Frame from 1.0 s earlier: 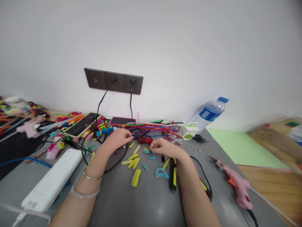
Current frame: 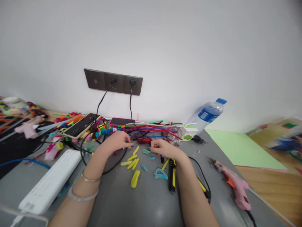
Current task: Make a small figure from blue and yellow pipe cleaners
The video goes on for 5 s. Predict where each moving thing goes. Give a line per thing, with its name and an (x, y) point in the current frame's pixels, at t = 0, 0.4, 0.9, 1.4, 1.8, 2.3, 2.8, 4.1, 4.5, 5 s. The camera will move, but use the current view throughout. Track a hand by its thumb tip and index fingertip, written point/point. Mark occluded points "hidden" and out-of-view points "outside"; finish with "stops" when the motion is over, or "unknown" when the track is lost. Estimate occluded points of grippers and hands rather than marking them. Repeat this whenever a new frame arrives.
small folded blue pipe cleaner: (151, 158) (151, 158) (151, 158) (152, 159) (153, 159) (150, 148) (149, 140) (134, 127) stops
left hand: (132, 145)/(129, 146) (129, 146)/(130, 147) (140, 143)/(138, 145) (146, 158)/(150, 160) (147, 157)/(148, 160) (147, 149)/(148, 148) (148, 141)/(148, 141) (136, 126)/(134, 127) stops
right hand: (150, 150)/(155, 152) (151, 149)/(155, 152) (151, 145)/(154, 151) (153, 149)/(155, 155) (153, 149)/(157, 154) (151, 147)/(153, 153) (150, 139)/(150, 145) (150, 136)/(149, 139) stops

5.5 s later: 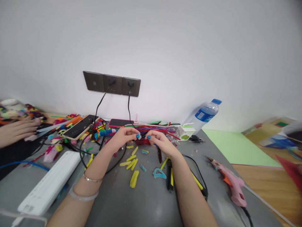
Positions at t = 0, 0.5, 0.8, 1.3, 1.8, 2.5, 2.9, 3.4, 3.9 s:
small folded blue pipe cleaner: (139, 137) (139, 158) (140, 152) (141, 144) (143, 135) stops
left hand: (139, 136)/(140, 134) (139, 141)/(141, 141) (137, 161)/(139, 163) (138, 155)/(140, 156) (144, 136)/(141, 134) (145, 134)/(141, 135) (142, 133)/(140, 133) (141, 135)/(141, 136) (142, 136)/(141, 135)
right hand: (148, 136)/(147, 139) (143, 139)/(144, 142) (147, 132)/(145, 136) (151, 128)/(148, 132) (145, 136)/(143, 133) (143, 138)/(144, 134) (144, 137)/(142, 133) stops

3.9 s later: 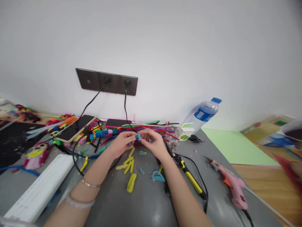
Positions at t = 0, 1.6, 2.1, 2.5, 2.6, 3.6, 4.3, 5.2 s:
small folded blue pipe cleaner: (138, 137) (135, 133) (134, 132) (133, 131) (132, 130) (132, 132) (134, 133) (136, 136)
pink hot glue gun: (232, 180) (231, 178) (256, 175) (214, 135) (197, 128) (172, 139) (164, 139) (164, 140)
left hand: (139, 137)/(139, 137) (136, 134)/(134, 133) (136, 134)/(133, 134) (134, 132)/(132, 132) (134, 132)/(132, 132) (133, 133)/(133, 133) (135, 134)/(133, 134) (137, 136)/(134, 137)
right hand: (139, 139)/(138, 134) (228, 188)/(232, 198) (245, 185)/(241, 182) (218, 140)/(207, 150) (201, 134)/(194, 153) (179, 149)/(165, 159) (162, 148)/(155, 150) (162, 150)/(158, 154)

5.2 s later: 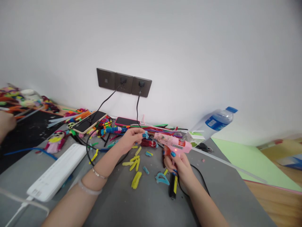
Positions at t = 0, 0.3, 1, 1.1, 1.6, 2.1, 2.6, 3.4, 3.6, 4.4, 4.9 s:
small folded blue pipe cleaner: (146, 135) (145, 134) (144, 133) (144, 133) (145, 134) (147, 136) (145, 134) (145, 132) (144, 132) stops
pink hot glue gun: (173, 143) (173, 143) (173, 143) (172, 143) (175, 142) (175, 143) (175, 143) (173, 143) (172, 144) (260, 188) (232, 184)
left hand: (147, 135)/(143, 136) (147, 134)/(143, 135) (146, 133)/(142, 133) (145, 132)/(143, 133) (146, 134)/(143, 134) (148, 137)/(145, 137) (146, 134)/(143, 135) (146, 133)/(141, 133) (146, 132)/(141, 133) (144, 132)/(139, 132) (144, 134)/(137, 135)
right hand: (170, 151)/(165, 156) (171, 152)/(165, 156) (170, 152)/(165, 157) (170, 152)/(165, 158) (174, 152)/(167, 155) (173, 152)/(168, 158) (174, 152)/(167, 155) (172, 153)/(165, 156) (170, 153)/(164, 155) (252, 188)/(246, 190) (230, 184)/(223, 184)

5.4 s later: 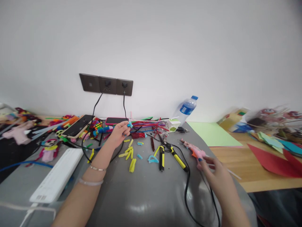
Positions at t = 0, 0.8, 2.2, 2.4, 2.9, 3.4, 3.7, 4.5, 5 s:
small folded blue pipe cleaner: (130, 125) (131, 125) (135, 127) stops
small folded blue pipe cleaner: (140, 156) (142, 150) (139, 126) (138, 126) (137, 127) stops
left hand: (132, 126)/(127, 128) (132, 125)/(129, 127) (135, 128)/(133, 128) stops
right hand: (197, 160)/(200, 159) (143, 148)/(142, 149) (139, 126)/(140, 125) (138, 126)/(139, 125) (137, 126)/(138, 126) stops

